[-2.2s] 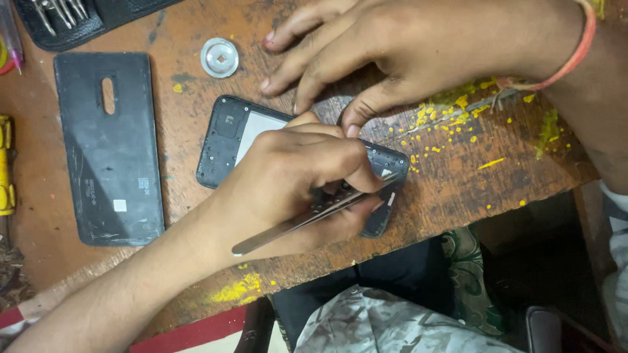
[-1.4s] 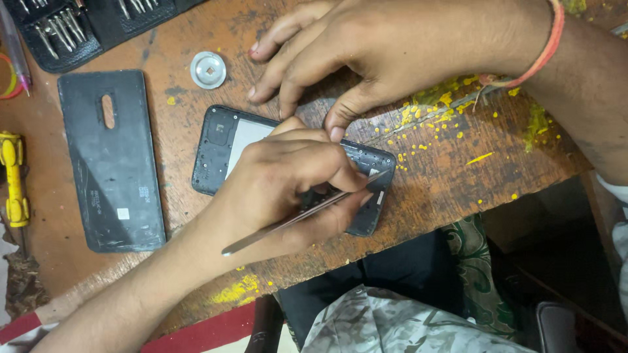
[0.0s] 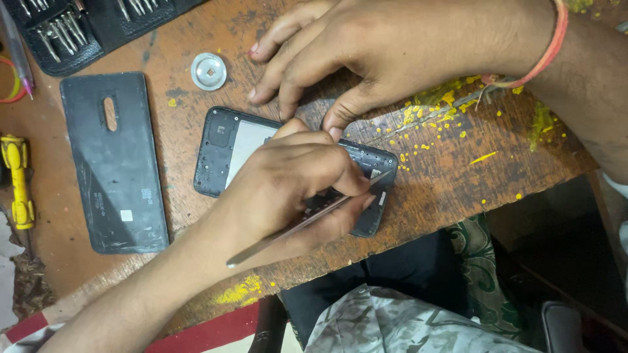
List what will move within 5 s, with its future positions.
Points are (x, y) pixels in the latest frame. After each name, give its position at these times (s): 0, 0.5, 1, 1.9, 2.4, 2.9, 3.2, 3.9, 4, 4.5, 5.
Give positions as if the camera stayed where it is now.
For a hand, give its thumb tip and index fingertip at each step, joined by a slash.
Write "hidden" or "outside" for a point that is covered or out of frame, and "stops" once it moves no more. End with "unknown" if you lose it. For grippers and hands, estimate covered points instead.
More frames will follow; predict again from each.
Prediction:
left hand: (361, 206)/(343, 197) (361, 215)/(356, 203) (360, 213)/(351, 200) (361, 212)/(355, 198) (361, 216)/(353, 203) (359, 214)/(351, 202) (359, 216)/(353, 206) (361, 218)/(345, 210) (350, 219)/(348, 207) (358, 218)/(348, 209) (357, 216)/(347, 207)
right hand: (336, 137)/(285, 118) (335, 141)/(281, 119) (334, 139)/(288, 119) (335, 141)/(295, 122) (337, 142)/(291, 122) (337, 142)/(291, 121) (334, 146)/(300, 124) (332, 147)/(301, 123) (335, 144)/(297, 123) (334, 141)/(292, 120) (332, 144)/(289, 121)

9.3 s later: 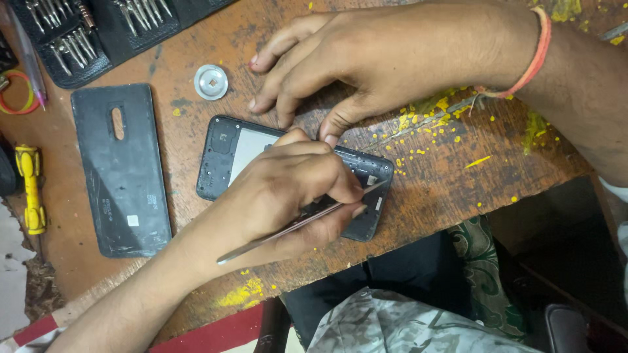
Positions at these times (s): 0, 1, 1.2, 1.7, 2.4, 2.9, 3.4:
metal tweezers: (301, 223) (314, 238) (320, 238) (227, 207) (227, 197) (228, 192) (228, 217)
black smartphone without back cover: (294, 177) (295, 178) (297, 178) (303, 192) (303, 192) (303, 192) (293, 195)
left hand: (350, 217)/(347, 204) (357, 223)/(354, 210) (358, 217)/(350, 206) (301, 181)/(294, 165) (275, 146)/(250, 148) (277, 138)/(250, 144) (283, 172)/(263, 174)
right hand: (332, 148)/(289, 125) (336, 151)/(290, 124) (333, 152)/(286, 123) (324, 117)/(306, 120) (303, 95)/(297, 96) (324, 96)/(317, 86) (387, 212)/(398, 150)

